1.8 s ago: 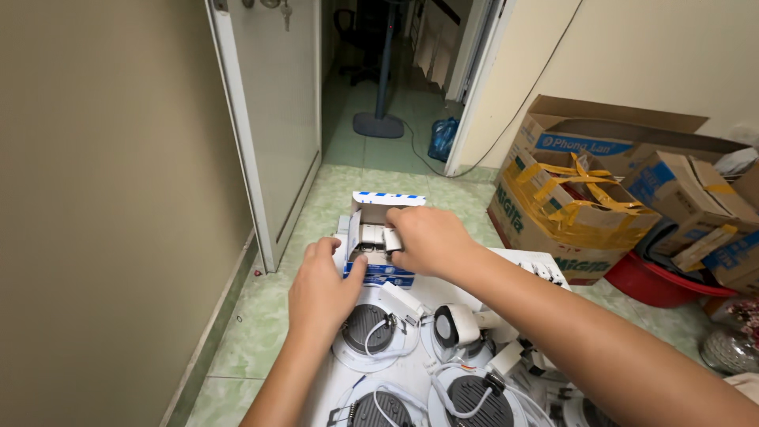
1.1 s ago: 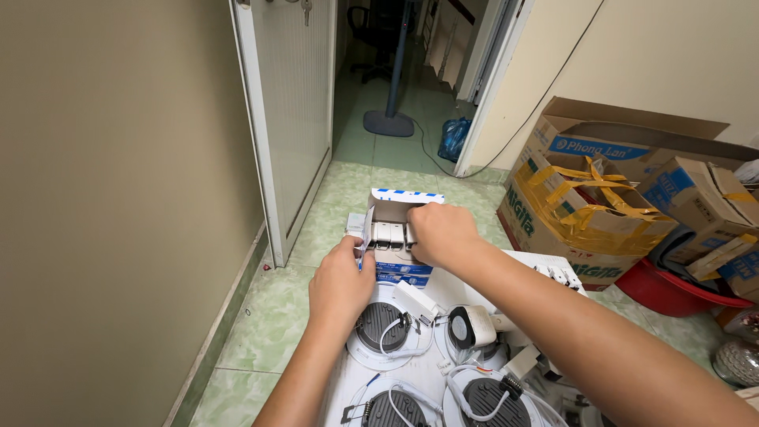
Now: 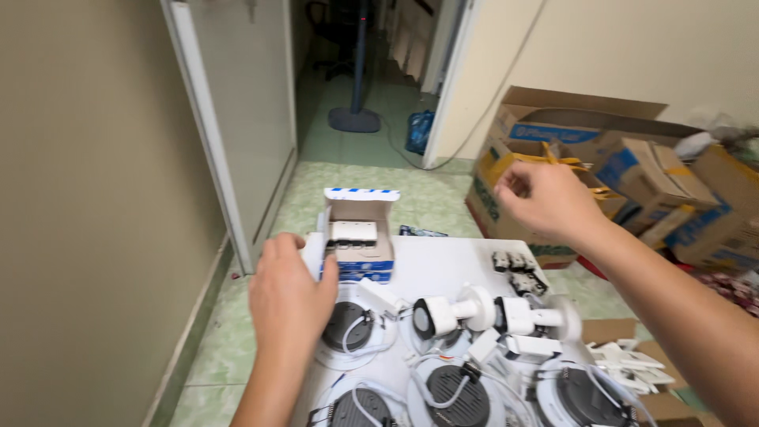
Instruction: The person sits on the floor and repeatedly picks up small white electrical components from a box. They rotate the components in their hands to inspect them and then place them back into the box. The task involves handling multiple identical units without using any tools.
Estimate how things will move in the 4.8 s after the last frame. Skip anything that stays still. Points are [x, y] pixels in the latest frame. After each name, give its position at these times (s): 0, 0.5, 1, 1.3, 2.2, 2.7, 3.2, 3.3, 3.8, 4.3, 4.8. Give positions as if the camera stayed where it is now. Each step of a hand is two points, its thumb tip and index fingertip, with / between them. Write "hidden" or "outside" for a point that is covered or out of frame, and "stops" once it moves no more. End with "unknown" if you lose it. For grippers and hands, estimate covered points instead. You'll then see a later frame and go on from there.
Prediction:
white and black switch module: [521, 283] [513, 283] [506, 283] [495, 303] [514, 317] [519, 318] [510, 314] [509, 313] [516, 324] [514, 321] [507, 319]
left hand: [330, 259]/[302, 247] [403, 280]/[385, 283] [478, 317]/[467, 298] [514, 326]/[496, 282] [514, 341]/[518, 293] [523, 343]/[519, 286] [521, 337]/[512, 291] [518, 336]/[510, 291] [527, 346]/[525, 300] [530, 349]/[513, 294] [524, 347]/[513, 292]
right hand: [501, 189]/[501, 192] [506, 287]/[517, 277] [512, 289]/[493, 267] [494, 328]/[510, 299] [522, 338]/[500, 302] [518, 342]/[507, 299] [511, 347]/[504, 300] [519, 347]/[507, 300] [527, 336]/[500, 311] [517, 352]/[508, 298] [527, 340]/[507, 302]

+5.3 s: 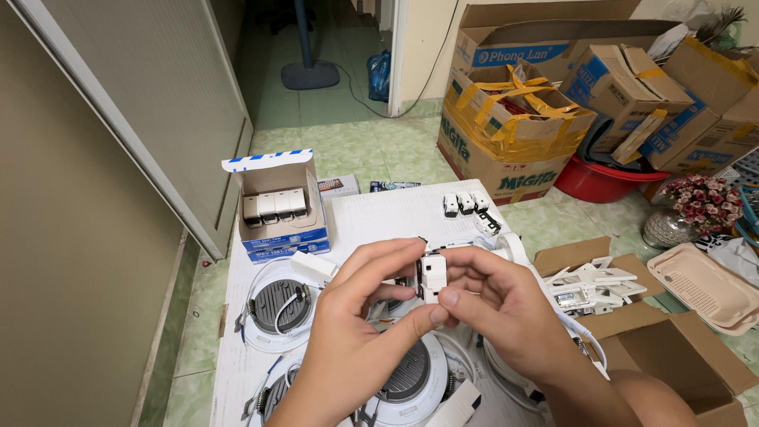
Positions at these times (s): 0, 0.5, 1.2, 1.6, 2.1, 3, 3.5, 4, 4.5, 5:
left hand: [441, 309]/[427, 249] [433, 300]/[420, 252] [436, 306]/[430, 254] [436, 305]/[421, 244] [438, 309]/[428, 249] [423, 301]/[415, 255] [426, 300]/[412, 264] [436, 308]/[414, 263] [442, 307]/[418, 263] [423, 301]/[415, 263]
right hand: [446, 295]/[436, 262] [440, 308]/[434, 257] [444, 300]/[432, 261] [430, 311]/[425, 251] [429, 313]/[426, 253] [425, 314]/[427, 257] [427, 309]/[431, 258] [428, 308]/[428, 257] [431, 308]/[425, 260] [427, 309]/[426, 252]

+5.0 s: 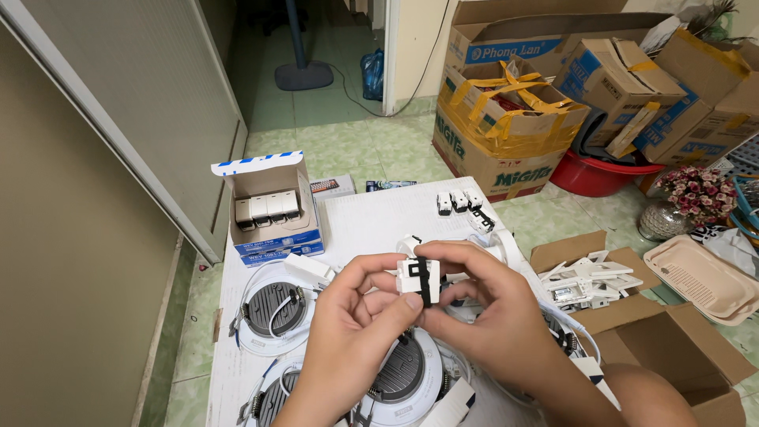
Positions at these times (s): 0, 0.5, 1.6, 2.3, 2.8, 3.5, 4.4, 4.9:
white and black switch module: [419, 281] [423, 284] [410, 300] [411, 296] [413, 290] [319, 251] [299, 199] [294, 200]
left hand: [416, 301]/[407, 263] [415, 303]/[412, 262] [400, 282]/[407, 296] [407, 295]/[406, 288] [411, 310]/[404, 283] [285, 256]/[280, 248] [234, 234]/[226, 216] [232, 236]/[225, 217]
right hand: [420, 309]/[418, 252] [413, 313]/[417, 254] [406, 327]/[404, 271] [410, 322]/[405, 266] [406, 318]/[405, 265] [328, 273]/[306, 228] [303, 219]/[300, 189] [292, 220]/[296, 193]

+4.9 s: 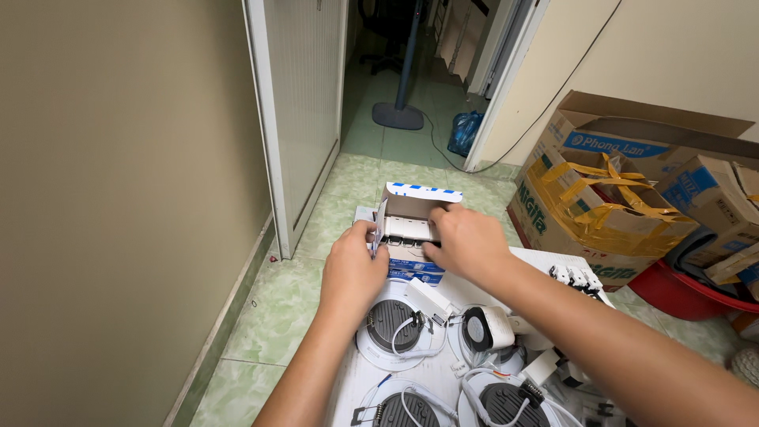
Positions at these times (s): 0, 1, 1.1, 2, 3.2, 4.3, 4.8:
white and black switch module: [560, 275] [561, 275] [560, 275] [564, 335] [593, 348] [599, 349] [592, 352]
left hand: [381, 249]/[374, 229] [433, 266]/[396, 251] [462, 285]/[427, 266] [593, 368]/[574, 303] [618, 380]/[606, 321] [614, 382]/[601, 320] [612, 389]/[597, 319]
right hand: [431, 250]/[438, 227] [562, 294]/[551, 264] [559, 290]/[548, 266] [594, 333]/[556, 335] [582, 383]/[580, 329] [599, 379]/[583, 324] [589, 388]/[586, 323]

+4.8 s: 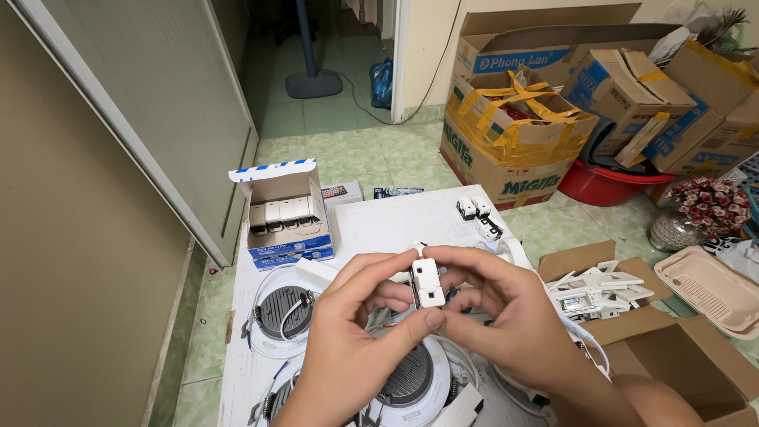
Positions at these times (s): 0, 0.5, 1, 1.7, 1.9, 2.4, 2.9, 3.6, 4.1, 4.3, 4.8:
left hand: [437, 314]/[420, 252] [438, 315]/[421, 257] [437, 312]/[414, 247] [431, 307]/[420, 258] [433, 308]/[421, 260] [437, 312]/[412, 250] [434, 314]/[420, 252] [429, 307]/[411, 256] [421, 307]/[411, 259] [416, 296]/[411, 264] [434, 310]/[410, 263]
right hand: [433, 317]/[427, 255] [443, 300]/[426, 269] [437, 310]/[427, 260] [446, 301]/[421, 260] [442, 298]/[425, 271] [442, 306]/[429, 260] [427, 315]/[423, 253] [424, 313]/[426, 252] [422, 317]/[424, 260] [420, 320]/[422, 260] [425, 313]/[421, 262]

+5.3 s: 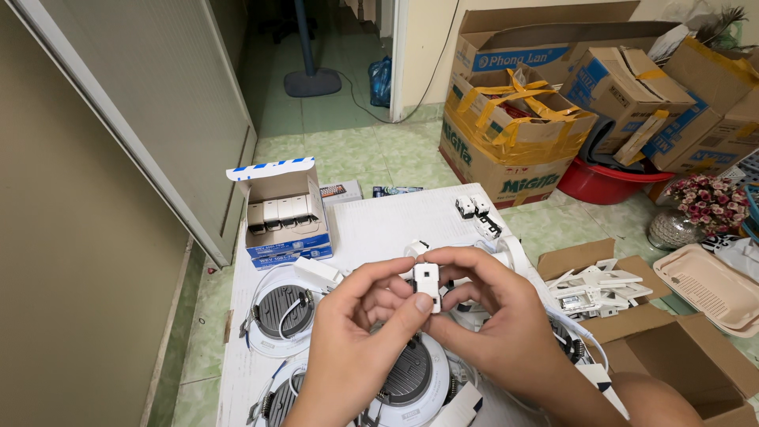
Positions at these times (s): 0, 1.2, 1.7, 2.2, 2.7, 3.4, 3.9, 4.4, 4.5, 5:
white and black switch module: [427, 287] [423, 287] [428, 288] [414, 306] [419, 292] [419, 293] [378, 281] [270, 226] [267, 224] [257, 215]
left hand: [427, 303]/[417, 264] [413, 296]/[408, 267] [408, 291]/[424, 275] [403, 284]/[417, 300] [420, 315]/[414, 287] [419, 315]/[415, 288] [382, 303]/[376, 280] [232, 252]/[218, 234] [240, 251]/[227, 229] [251, 259]/[239, 234]
right hand: [427, 312]/[422, 260] [417, 317]/[418, 260] [426, 315]/[423, 260] [416, 328]/[408, 278] [418, 318]/[411, 267] [412, 320]/[411, 267] [393, 310]/[373, 258] [274, 243]/[270, 210] [270, 239]/[269, 209] [261, 226]/[263, 222]

